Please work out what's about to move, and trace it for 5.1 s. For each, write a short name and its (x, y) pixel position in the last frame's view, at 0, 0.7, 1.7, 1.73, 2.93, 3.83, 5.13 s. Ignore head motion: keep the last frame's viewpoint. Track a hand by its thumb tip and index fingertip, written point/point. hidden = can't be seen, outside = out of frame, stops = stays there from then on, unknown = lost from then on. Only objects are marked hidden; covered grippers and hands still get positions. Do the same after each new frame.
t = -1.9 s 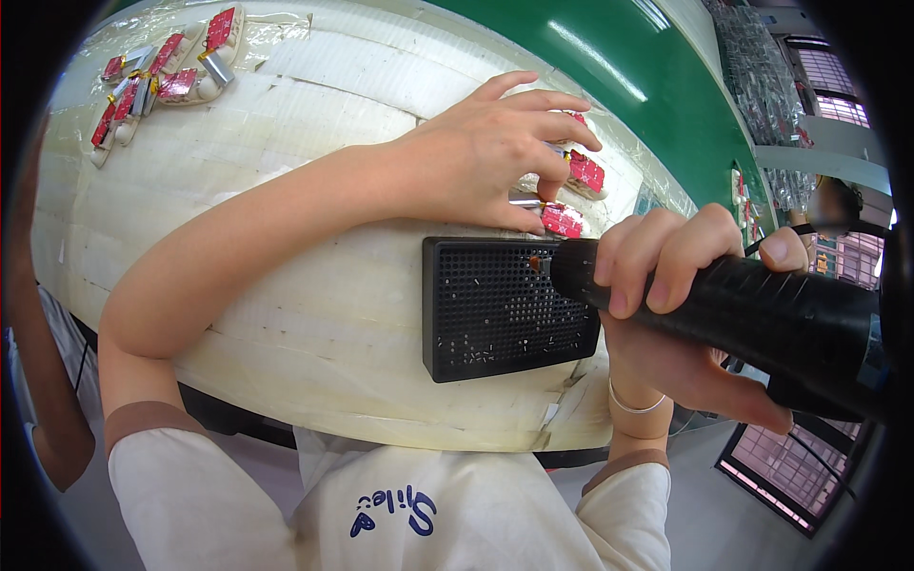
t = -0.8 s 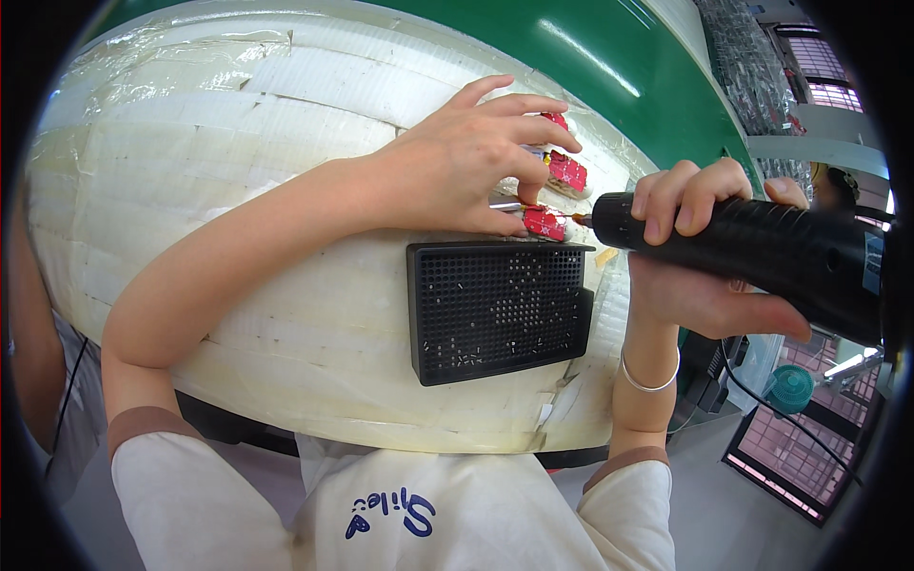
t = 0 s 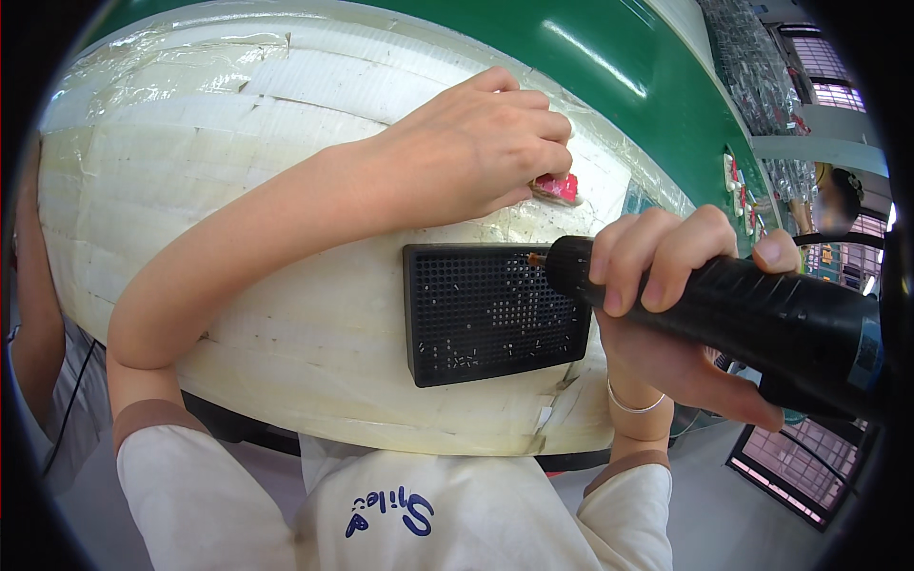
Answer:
black electric screwdriver: (721, 307) (732, 277) (740, 347) (744, 341) (743, 249) (720, 301) (744, 283)
white shell with red circuit board: (557, 187) (547, 225) (556, 226) (556, 226) (536, 227) (473, 219) hidden
white shell with red circuit board: (548, 125) (548, 125) (548, 125) (548, 125) (548, 125) (555, 172) (546, 224)
left hand: (526, 196)/(556, 175) (504, 222)/(527, 216) (498, 275)/(492, 258) (488, 278)/(480, 261) (506, 227)/(517, 212) (513, 180)/(544, 158) (524, 231)/(548, 203)
right hand: (756, 465)/(791, 245) (777, 457)/(822, 215) (758, 513)/(833, 304) (757, 506)/(826, 295) (794, 396)/(802, 175) (763, 466)/(782, 228) (783, 447)/(819, 222)

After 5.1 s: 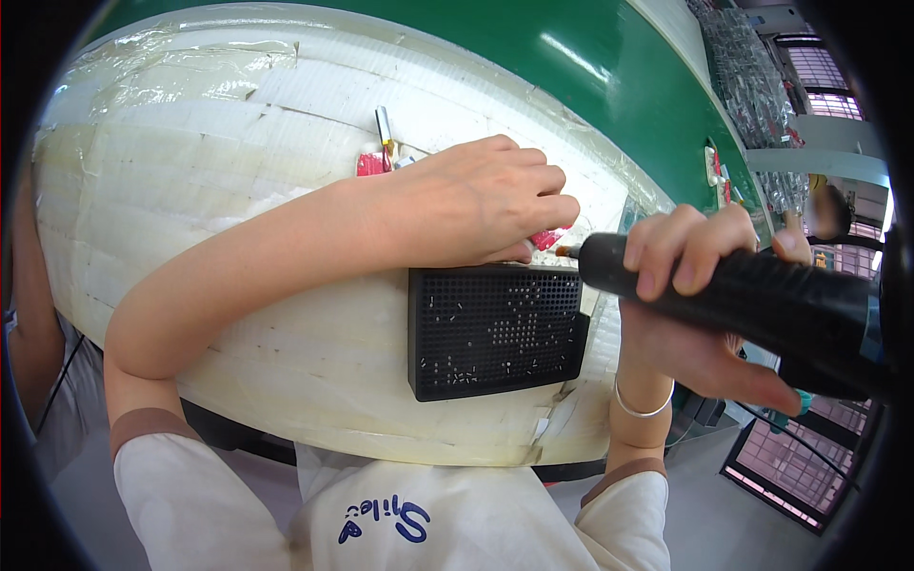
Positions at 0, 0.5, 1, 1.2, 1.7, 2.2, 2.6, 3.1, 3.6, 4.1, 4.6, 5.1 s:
black electric screwdriver: (735, 297) (726, 326) (764, 290) (773, 286) (784, 197) (753, 84) (731, 27) (735, 21) (728, 46) (750, 114) (735, 124) (732, 137)
white shell with red circuit board: (544, 240) (527, 234) (534, 246) (533, 247) (534, 240) (348, 90) hidden hidden hidden hidden (196, 80) (196, 80)
white shell with red circuit board: hidden hidden hidden hidden (717, 167) (717, 167) (717, 167) (717, 167) (717, 167) (717, 167) (696, 135) (693, 174)
left hand: (522, 245)/(546, 219) (490, 240)/(536, 215) (498, 255)/(518, 233) (503, 259)/(516, 235) (481, 241)/(513, 219) (335, 100)/(362, 62) (200, 29)/outside (405, 17)/outside (497, 58)/(526, 33) (550, 108)/(585, 84) (674, 116)/(704, 119) (686, 185)/(689, 165)
right hand: (774, 452)/(809, 239) (758, 469)/(759, 257) (775, 435)/(807, 216) (772, 419)/(766, 185) (777, 305)/(699, 138) (716, 103)/(736, 112) (671, 37)/(700, 56) (684, 26)/(693, 38) (684, 47)/(703, 66) (730, 128)/(735, 120) (704, 144)/(736, 129) (693, 154)/(734, 139)

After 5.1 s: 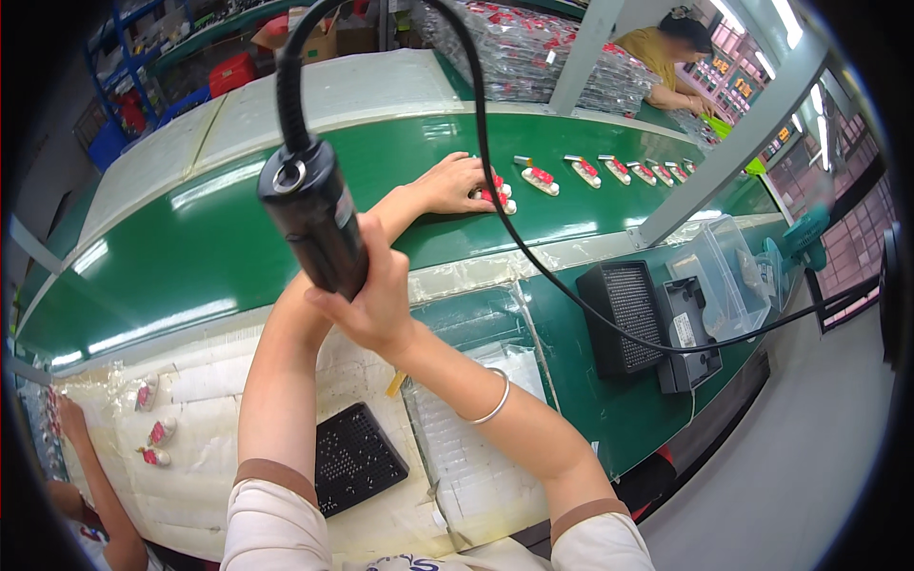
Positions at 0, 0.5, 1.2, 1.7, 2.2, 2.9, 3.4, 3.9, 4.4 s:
black electric screwdriver: (323, 228) (356, 229) (329, 402) (319, 434) (327, 391) (312, 434) (299, 435) (310, 427) (308, 440)
white shell with red circuit board: (487, 197) (338, 340) (342, 381) (347, 390) (341, 390) (326, 397) (327, 399) (317, 407) (317, 407)
white shell with red circuit board: (500, 187) (316, 323) (286, 364) stops
left hand: (491, 211)/(486, 191) (347, 340)/(336, 315) (342, 387)/(334, 368) (344, 395)/(339, 382) (343, 395)/(340, 385) (321, 403)/(315, 385) (322, 403)/(317, 388) (338, 425)/(333, 410) (335, 422)/(329, 403)
right hand: (288, 294)/(336, 220) (339, 280)/(353, 208) (423, 486)/(278, 352) (421, 561)/(250, 393) (423, 490)/(267, 340) (402, 564)/(233, 400) (372, 545)/(243, 397) (390, 569)/(234, 394) outside/(226, 407)

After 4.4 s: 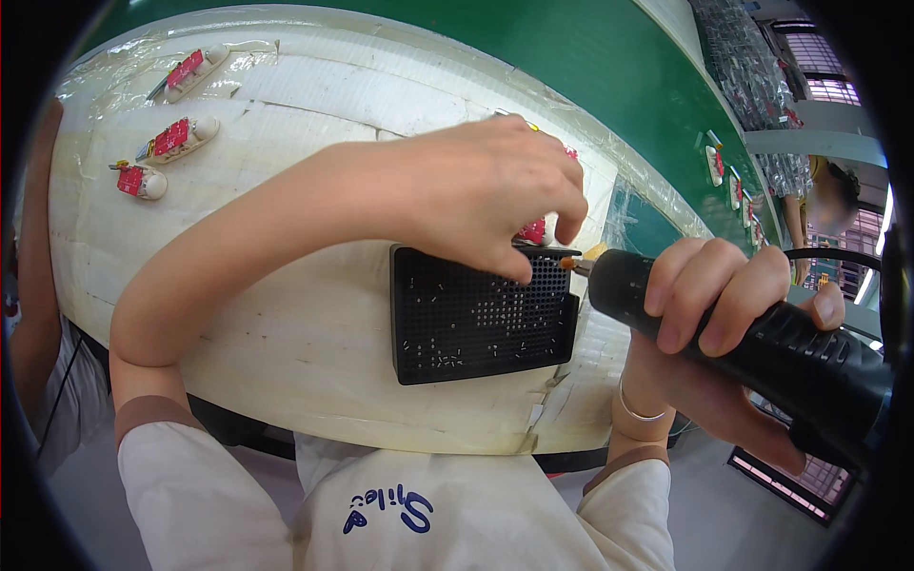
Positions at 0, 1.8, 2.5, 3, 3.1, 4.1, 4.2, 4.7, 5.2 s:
black electric screwdriver: (750, 343) (725, 314) (759, 246) (757, 235) (752, 305) (748, 342) (751, 343) (763, 344) (763, 333)
white shell with red circuit board: (571, 156) (535, 210) (544, 210) (541, 210) (530, 211) (525, 233) stops
left hand: (523, 260)/(534, 234) (513, 216)/(516, 202) (512, 222)/(515, 210) (514, 222)/(519, 210) (504, 217)/(516, 202) (518, 284)/(521, 267) (526, 279)/(522, 265) (533, 268)/(527, 263) (535, 267)/(534, 257)
right hand: (763, 509)/(835, 304) (744, 467)/(752, 245) (773, 386)/(773, 176) (786, 379)/(772, 162) (771, 459)/(813, 246) (762, 500)/(810, 299) (761, 503)/(818, 303) (763, 503)/(831, 310) (766, 485)/(830, 297)

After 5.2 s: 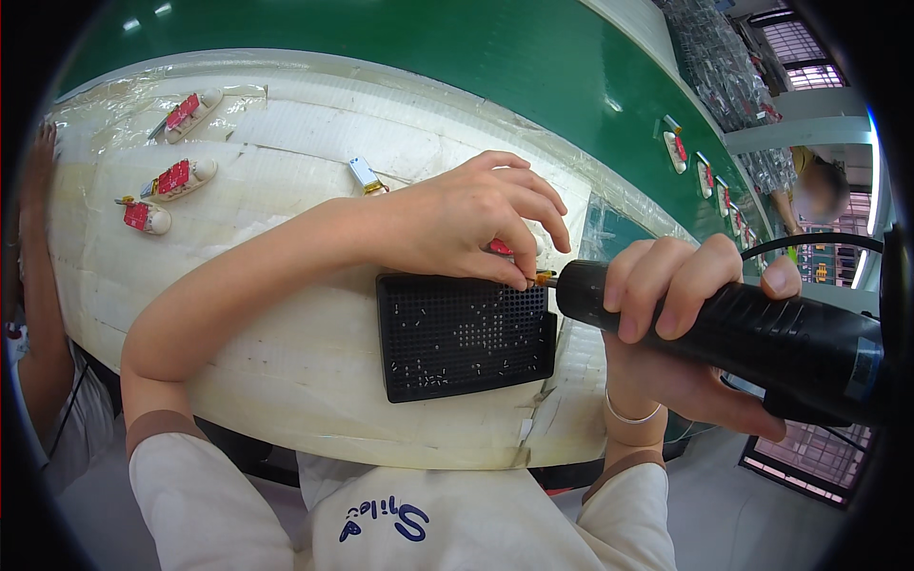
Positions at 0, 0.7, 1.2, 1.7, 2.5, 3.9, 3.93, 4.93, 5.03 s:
black electric screwdriver: (728, 325) (705, 298) (739, 264) (729, 182) (718, 179) hidden hidden (701, 171) (707, 170)
white shell with red circuit board: (500, 247) (513, 253) (518, 243) (495, 178) stops
left hand: (513, 287)/(512, 278) (486, 255)/(500, 243) (484, 240)/(512, 218) unknown
right hand: (755, 476)/(791, 278) (738, 431)/(725, 227) (759, 392)/(728, 190) (731, 212)/(697, 138) (722, 210)/(691, 140) (695, 180)/(674, 144) (692, 177)/(672, 142) (710, 187)/(682, 137) (715, 184)/(686, 136)

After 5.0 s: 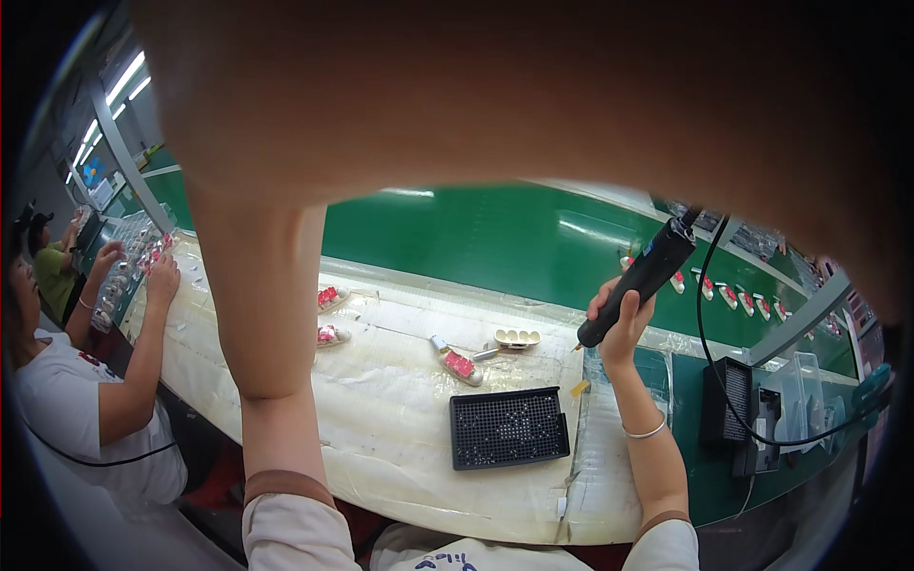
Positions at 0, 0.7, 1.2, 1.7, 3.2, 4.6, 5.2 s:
black electric screwdriver: (638, 283) (636, 285) (637, 289) (638, 293) (641, 290) (615, 277) (613, 266)
white shell with red circuit board: (460, 365) (460, 365) (460, 365) (460, 365) (358, 332) hidden hidden
white shell with red circuit board: (517, 338) (517, 338) (517, 338) (517, 338) (383, 296) hidden hidden
white shell with red circuit board: (628, 264) (628, 264) (628, 264) (628, 264) (628, 264) (633, 272) (686, 300)
white shell with red circuit board: (668, 274) (668, 274) (668, 274) (668, 274) (668, 274) (668, 274) (698, 287)
right hand: (636, 290)/(626, 267) (629, 288)/(627, 270) (629, 303)/(624, 287) (632, 303)/(627, 272) (642, 295)/(629, 272) (586, 298)/(602, 282) (587, 297)/(610, 273)

